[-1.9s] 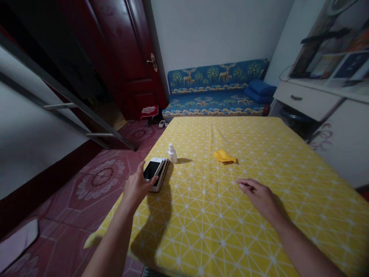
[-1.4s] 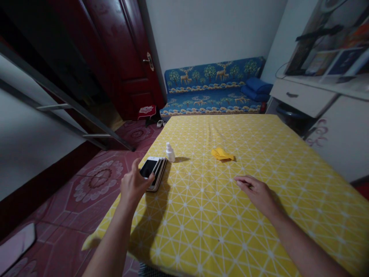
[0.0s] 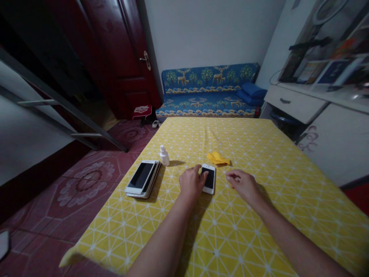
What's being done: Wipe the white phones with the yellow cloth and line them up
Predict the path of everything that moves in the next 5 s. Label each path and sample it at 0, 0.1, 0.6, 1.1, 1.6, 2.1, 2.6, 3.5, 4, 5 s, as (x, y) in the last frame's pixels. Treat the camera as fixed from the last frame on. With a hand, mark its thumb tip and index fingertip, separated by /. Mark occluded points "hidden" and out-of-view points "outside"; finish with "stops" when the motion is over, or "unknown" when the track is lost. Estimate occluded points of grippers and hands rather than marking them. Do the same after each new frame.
yellow cloth: (218, 159) (218, 159) (218, 158) (205, 165) (210, 164) (198, 169) (204, 180) (201, 166) (200, 168) (197, 173)
small white spray bottle: (164, 156) (164, 156) (164, 156) (164, 156) (164, 156) (164, 156) (164, 156) (164, 153) (181, 157) (214, 176)
left hand: (206, 172)/(201, 167) (203, 171)/(201, 168) (208, 170)/(210, 168) (200, 162)/(204, 164) (200, 161)/(202, 164) unknown
right hand: (228, 176)/(226, 177) (227, 170)/(226, 169) (226, 159)/(228, 163) (215, 164)/(214, 160) (219, 160)/(217, 158) (209, 161)/(205, 158) (206, 163)/(207, 155) (159, 163)/(162, 151) (178, 154)/(173, 148) (207, 178)/(207, 160)

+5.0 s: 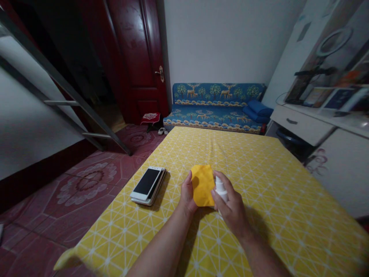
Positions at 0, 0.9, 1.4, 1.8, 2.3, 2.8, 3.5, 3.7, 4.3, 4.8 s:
yellow cloth: (202, 185) (200, 184) (198, 183) (197, 192) (200, 177) (201, 186) (212, 190) (216, 190) stops
small white spray bottle: (221, 190) (219, 190) (216, 191) (187, 162) (173, 156) stops
left hand: (194, 170)/(206, 171) (191, 169)/(206, 169) (187, 169)/(202, 168) (190, 171)/(199, 168) (191, 171)/(201, 168) (193, 172)/(202, 169) (208, 177)/(215, 180) (211, 178)/(215, 183) (213, 181)/(203, 166) (213, 182)/(207, 168)
right hand: (214, 191)/(215, 172) (214, 190)/(215, 174) (210, 192)/(214, 174) (182, 165)/(184, 156) (170, 164)/(172, 156) (198, 159)/(200, 153) (218, 186)/(217, 188) (222, 184)/(219, 186) (224, 185)/(230, 175) (224, 184)/(228, 172)

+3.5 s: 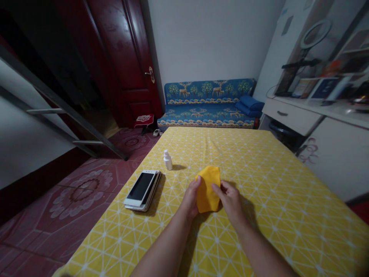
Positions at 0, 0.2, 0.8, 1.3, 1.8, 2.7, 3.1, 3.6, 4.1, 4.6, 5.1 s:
yellow cloth: (208, 189) (211, 189) (210, 186) (211, 186) (211, 188) (206, 189) (209, 186) (213, 189) (214, 183) (225, 184) (225, 192)
left hand: (202, 176)/(211, 179) (205, 177)/(210, 181) (208, 180)/(197, 165) (208, 181)/(201, 167) (209, 182)/(192, 163) (205, 179)/(198, 166) (206, 178)/(200, 169) (200, 176)/(204, 173) (209, 182)/(206, 181) (201, 176)/(198, 178) (198, 182)/(197, 181)
right hand: (213, 184)/(212, 186) (217, 183)/(215, 185) (219, 183)/(225, 172) (219, 182)/(223, 169) (216, 185)/(214, 178) (219, 180)/(212, 176) (219, 180)/(214, 181) (222, 180)/(219, 181) (225, 180)/(212, 176) (227, 179)/(227, 178) (223, 187)/(225, 185)

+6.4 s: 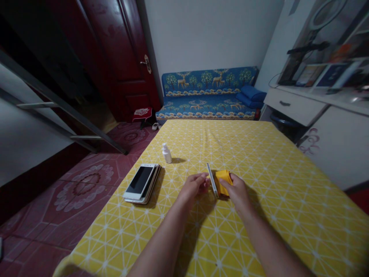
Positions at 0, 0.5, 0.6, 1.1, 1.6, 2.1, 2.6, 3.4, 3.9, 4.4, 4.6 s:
small white phone: (212, 180) (209, 180) (209, 178) (220, 181) (219, 183) (220, 181) (220, 181) (216, 180) (214, 178) (215, 179) (215, 182)
yellow cloth: (223, 183) (222, 179) (224, 177) (235, 172) (220, 171) (226, 170) (225, 170) (217, 174) (215, 175) (214, 176) (212, 177)
left hand: (208, 175)/(210, 174) (208, 178)/(210, 176) (206, 178)/(209, 174) (220, 180)/(220, 174) (223, 183)/(223, 175) (221, 181)/(222, 173) (222, 182)/(223, 175) (218, 180)/(219, 172) (216, 180)/(216, 172) (217, 182)/(217, 174) (219, 184)/(218, 181)
right hand: (220, 179)/(221, 176) (220, 177)/(221, 175) (223, 175)/(224, 173) (232, 171)/(228, 170) (227, 176)/(216, 168) (235, 177)/(222, 165) (235, 177)/(222, 166) (227, 179)/(214, 169) (226, 180)/(212, 171) (226, 182)/(211, 173) (224, 181)/(208, 175)

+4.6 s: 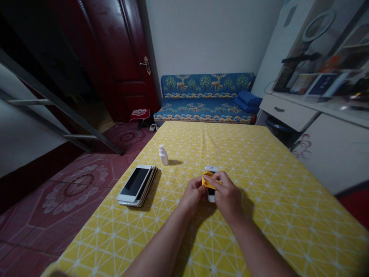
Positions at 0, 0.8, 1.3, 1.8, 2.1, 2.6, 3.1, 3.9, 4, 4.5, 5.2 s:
small white phone: (212, 185) (200, 173) (197, 171) (198, 172) (199, 173) (204, 178) (209, 187) (212, 191) (212, 191) (203, 175) (204, 179)
yellow cloth: (209, 180) (203, 188) (202, 187) (206, 188) (212, 183) (214, 181) (215, 180) (215, 178) (215, 178) (205, 190) (210, 186)
left hand: (215, 187)/(215, 184) (199, 174)/(200, 172) (197, 173)/(195, 170) (198, 173)/(198, 169) (199, 173)/(199, 169) (204, 177)/(206, 173) (207, 183)/(211, 179) (211, 185)/(214, 183) (211, 185)/(214, 185) (199, 172)/(203, 175) (205, 178)/(207, 178)
right hand: (220, 184)/(204, 177) (215, 188)/(198, 184) (214, 189)/(198, 184) (217, 190)/(201, 185) (223, 188)/(206, 182) (227, 187)/(210, 179) (227, 185)/(211, 179) (226, 184)/(210, 176) (226, 183)/(210, 175) (215, 190)/(200, 189) (220, 186)/(206, 180)

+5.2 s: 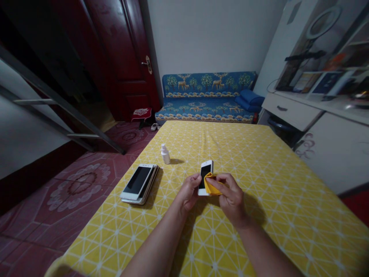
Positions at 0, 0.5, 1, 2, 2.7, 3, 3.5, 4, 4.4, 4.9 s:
small white phone: (205, 178) (208, 183) (206, 179) (216, 199) (210, 186) (205, 179) (199, 173) (198, 170) stops
yellow cloth: (212, 185) (217, 181) (212, 183) (218, 175) (222, 175) (215, 180) (213, 183) (218, 179) (209, 185) (215, 180)
left hand: (207, 176)/(209, 177) (209, 181)/(212, 182) (207, 179)/(209, 180) (214, 193)/(222, 194) (210, 181)/(211, 185) (205, 177)/(205, 179) (199, 172)/(198, 172) unknown
right hand: (221, 185)/(208, 179) (226, 184)/(212, 176) (223, 186)/(209, 179) (223, 180)/(217, 178) (225, 179)/(219, 167) (220, 185)/(210, 174) (216, 185)/(208, 174) (220, 182)/(215, 168) (213, 186)/(202, 176) (224, 187)/(209, 174)

